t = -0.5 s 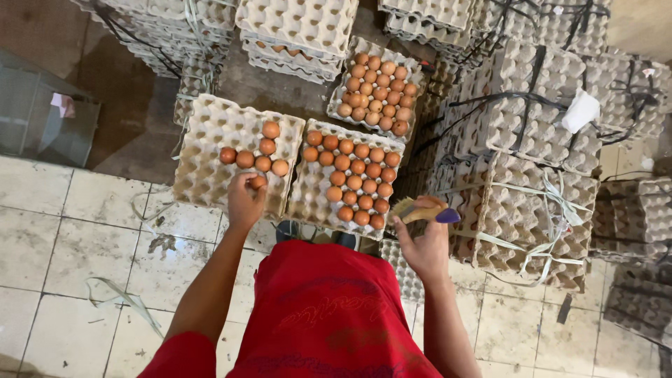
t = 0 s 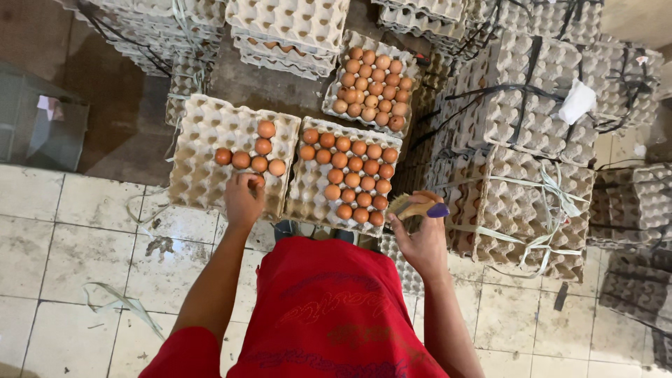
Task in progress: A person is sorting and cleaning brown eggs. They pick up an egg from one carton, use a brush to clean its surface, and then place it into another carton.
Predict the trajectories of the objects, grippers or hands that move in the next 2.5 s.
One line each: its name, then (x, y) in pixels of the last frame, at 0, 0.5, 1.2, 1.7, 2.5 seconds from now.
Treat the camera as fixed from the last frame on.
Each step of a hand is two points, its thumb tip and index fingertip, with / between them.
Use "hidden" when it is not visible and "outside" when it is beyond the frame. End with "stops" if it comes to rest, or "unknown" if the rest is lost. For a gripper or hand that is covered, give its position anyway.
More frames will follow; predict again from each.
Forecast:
wooden brush with purple tip: (416, 208) (401, 206) (393, 212) (373, 215) (392, 202)
left hand: (260, 186)/(255, 179) (332, 202)/(338, 186) (326, 191)/(327, 170) (335, 185)/(346, 173) (330, 177)/(347, 168)
right hand: (390, 214)/(408, 217) (377, 217)/(392, 217) (363, 224)/(381, 223) (340, 226)/(356, 225) (353, 211)/(372, 218)

